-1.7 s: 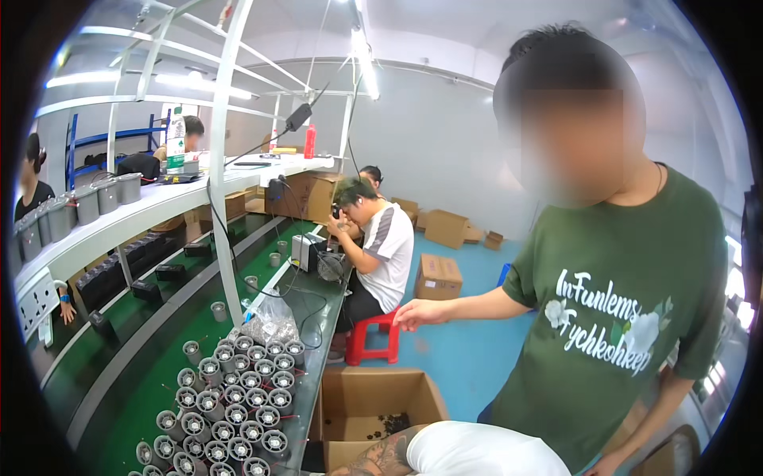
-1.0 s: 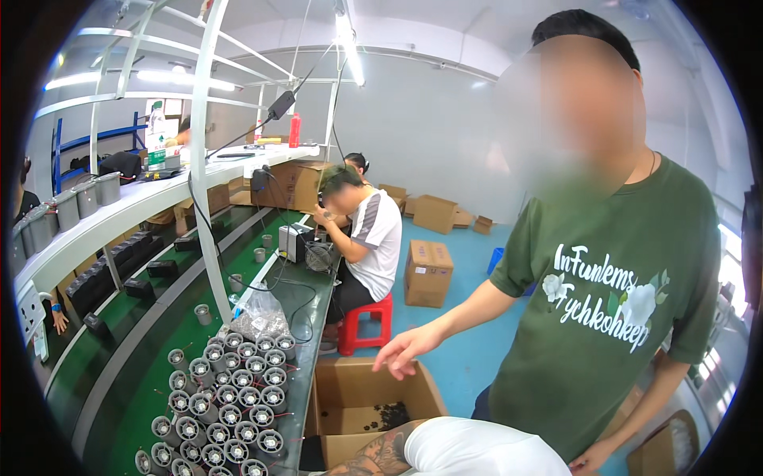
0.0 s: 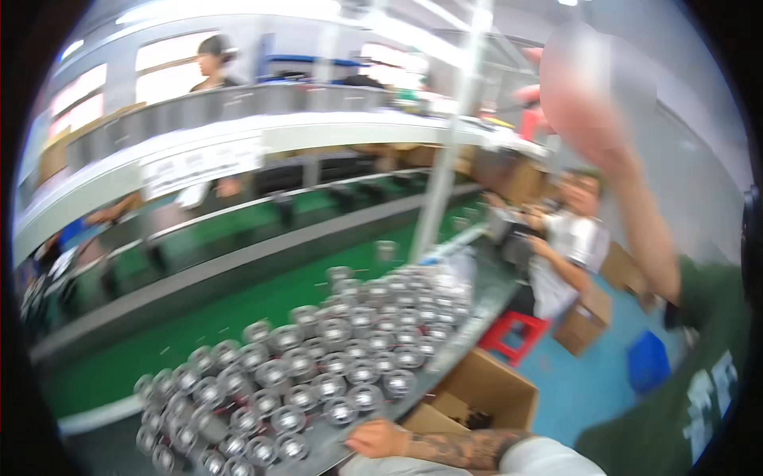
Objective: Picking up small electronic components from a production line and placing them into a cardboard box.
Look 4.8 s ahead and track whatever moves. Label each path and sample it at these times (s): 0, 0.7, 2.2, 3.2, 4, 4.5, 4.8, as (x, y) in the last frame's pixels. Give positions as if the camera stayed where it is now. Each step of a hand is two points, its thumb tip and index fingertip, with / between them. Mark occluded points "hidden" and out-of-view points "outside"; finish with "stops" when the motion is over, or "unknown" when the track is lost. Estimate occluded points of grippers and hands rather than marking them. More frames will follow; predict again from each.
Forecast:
small black plastic fan impeller: hidden outside outside outside outside (318, 475) outside
right hand: (348, 445)/(356, 443) (353, 443)/(361, 444) (353, 453)/(360, 450) (356, 443)/(362, 443) (356, 435)/(363, 438) (345, 468)/(359, 466) (353, 474)/(356, 474)

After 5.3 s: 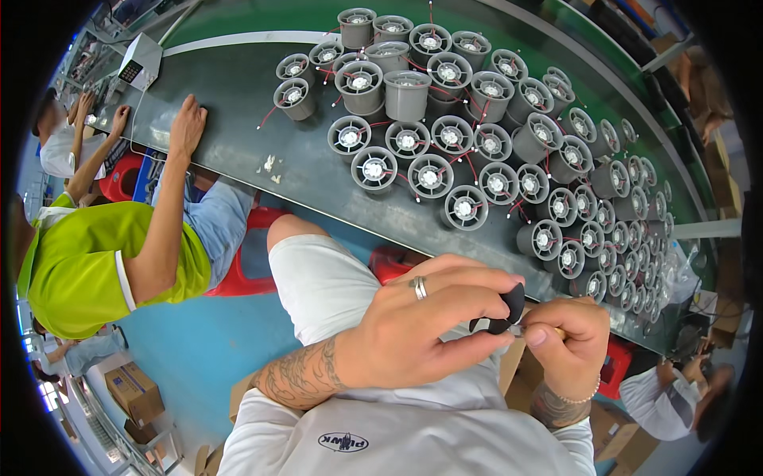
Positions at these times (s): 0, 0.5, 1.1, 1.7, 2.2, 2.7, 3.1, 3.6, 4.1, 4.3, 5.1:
small black plastic fan impeller: (507, 309) (504, 315) (500, 332) (497, 344) (499, 358) (502, 370) (507, 360) (506, 364) (506, 365) (508, 363) (512, 371)
small blade with yellow taped handle: (529, 332) (526, 337) (519, 350) (517, 361) (520, 370) (522, 377) (525, 370) (523, 372) (525, 371) (527, 371) (533, 375)
left hand: (498, 339)/(498, 305) (492, 342)/(491, 314) (488, 348)/(483, 333) (488, 359)/(470, 351) (492, 368)/(472, 359) (496, 372)/(470, 370) (507, 377)/(479, 363) (505, 372)/(485, 361) (506, 371)/(479, 365) (507, 369)/(481, 363) (508, 378)/(491, 370)
right hand: (521, 333)/(522, 331) (516, 339)/(519, 337) (512, 348)/(513, 351) (508, 360)/(511, 361) (508, 367)/(510, 370) (516, 382)/(516, 378) (513, 366)/(517, 368) (510, 372)/(514, 372) (512, 369)/(514, 371) (514, 371)/(515, 373) (513, 379)/(517, 378)

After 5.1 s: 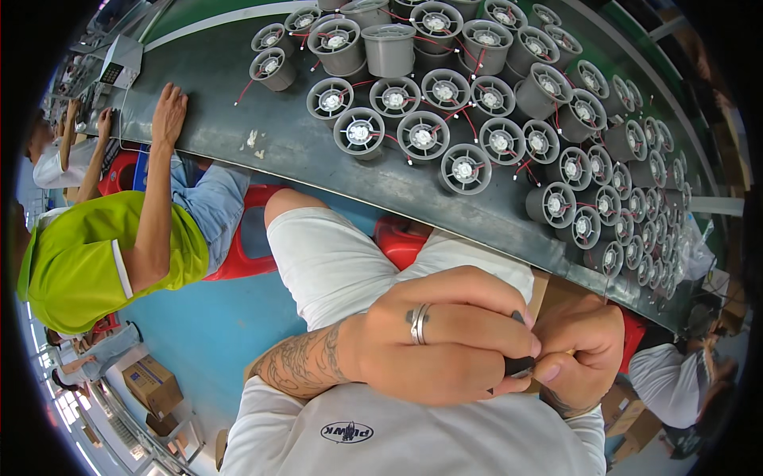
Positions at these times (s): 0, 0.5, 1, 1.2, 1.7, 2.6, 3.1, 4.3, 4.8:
small black plastic fan impeller: (519, 364) (526, 352) (523, 348) (521, 352) (523, 342) (524, 321) (521, 332) (477, 305) (484, 280)
small blade with yellow taped handle: (544, 367) (547, 360) (545, 356) (544, 358) (535, 373) (540, 356) (539, 363) (538, 302) (539, 284)
left hand: (515, 369)/(494, 365) (517, 363)/(499, 352) (518, 350)/(500, 348) (515, 353)/(496, 356) (512, 367)/(493, 366) (514, 363)/(484, 360) (509, 369)/(486, 362) (451, 284)/(453, 251) (465, 291)/(487, 261)
right hand: (521, 371)/(525, 369) (529, 363)/(533, 362) (529, 355)/(532, 355) (525, 360)/(530, 357) (523, 372)/(528, 366) (524, 353)/(527, 354) (521, 367)/(524, 366) (493, 321)/(503, 263) (495, 294)/(502, 267)

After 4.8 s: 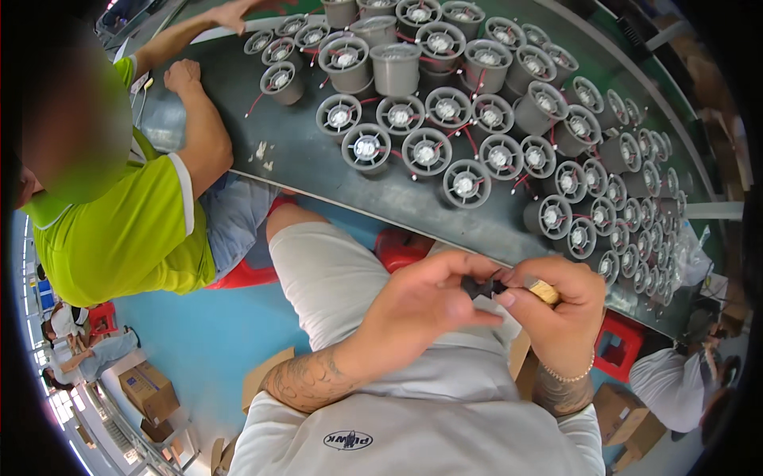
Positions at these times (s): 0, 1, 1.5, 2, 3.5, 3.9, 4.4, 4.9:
small black plastic fan impeller: (485, 287) (497, 290) (495, 302) (489, 316) (488, 327) (459, 268) (489, 299) (490, 322)
small blade with yellow taped handle: (538, 290) (532, 312) (527, 321) (515, 337) (527, 341) (542, 294) (514, 311) (514, 328)
left hand: (468, 297)/(488, 269) (492, 309)/(489, 275) (491, 321)/(483, 294) (490, 355)/(476, 305) (484, 363)/(474, 309) (439, 267)/(461, 246) (473, 334)/(467, 306) (474, 355)/(471, 345)
right hand: (496, 301)/(502, 275) (516, 319)/(510, 290) (513, 324)/(502, 303) (509, 335)/(493, 318) (527, 340)/(546, 319) (556, 289)/(555, 286) (525, 303)/(525, 312) (522, 303)/(522, 308)

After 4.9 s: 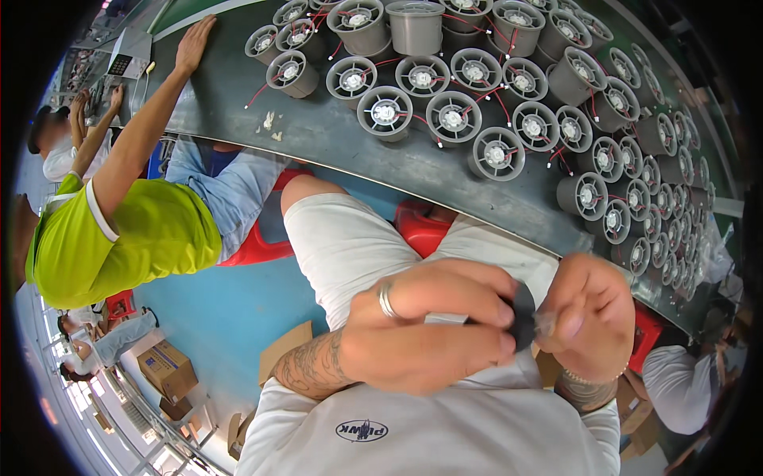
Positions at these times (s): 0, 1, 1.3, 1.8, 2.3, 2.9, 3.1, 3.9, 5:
small black plastic fan impeller: (522, 317) (532, 290) (533, 293) (531, 297) (532, 334) (524, 270) (529, 281) (530, 289) (519, 287)
small blade with yellow taped handle: (547, 324) (547, 308) (543, 314) (540, 324) (553, 305) (567, 281) (550, 305) (540, 312) (556, 302)
left hand: (502, 351)/(501, 343) (512, 313)/(519, 273) (514, 324)/(520, 282) (513, 333)/(517, 295) (507, 366)/(518, 355) (508, 301)/(518, 267) (509, 307)/(516, 271) (514, 322)/(516, 284) (513, 312)/(514, 273)
right hand: (559, 296)/(556, 300) (557, 298)/(542, 316) (546, 307)/(540, 325) (540, 313)/(541, 328) (623, 233)/(597, 253) (554, 294)/(544, 287) (559, 302)/(542, 308) (540, 306)/(536, 323) (558, 295)/(545, 304)

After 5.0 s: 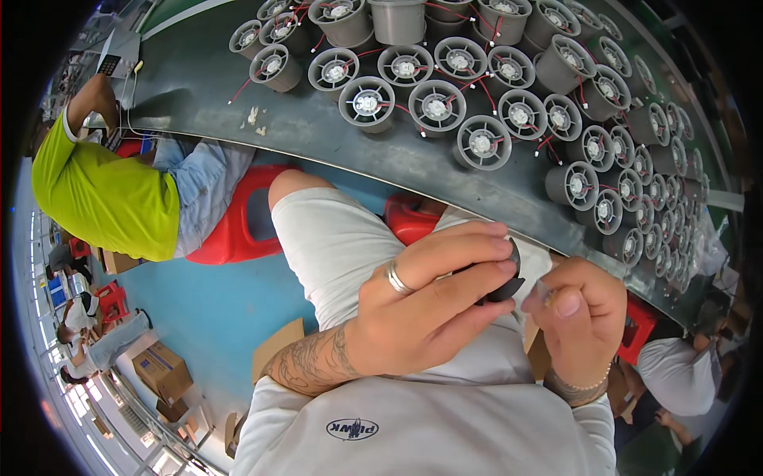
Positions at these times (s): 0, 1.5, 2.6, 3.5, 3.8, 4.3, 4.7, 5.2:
small black plastic fan impeller: (507, 280) (525, 308) (513, 305) (447, 252) (437, 236) (366, 189) (318, 209) (307, 193)
small blade with yellow taped handle: (546, 295) (561, 313) (526, 327) (666, 213) hidden hidden hidden hidden
left hand: (501, 306)/(501, 264) (505, 345)/(516, 332) (499, 329)/(499, 296) (426, 243)/(448, 229) (417, 232)/(435, 225) (347, 190)/(366, 178) (298, 210)/(313, 201) (303, 201)/(314, 188)
right hand: (548, 288)/(535, 297) (534, 325)/(545, 317) (522, 318)/(526, 331) (663, 215)/(653, 203) unknown

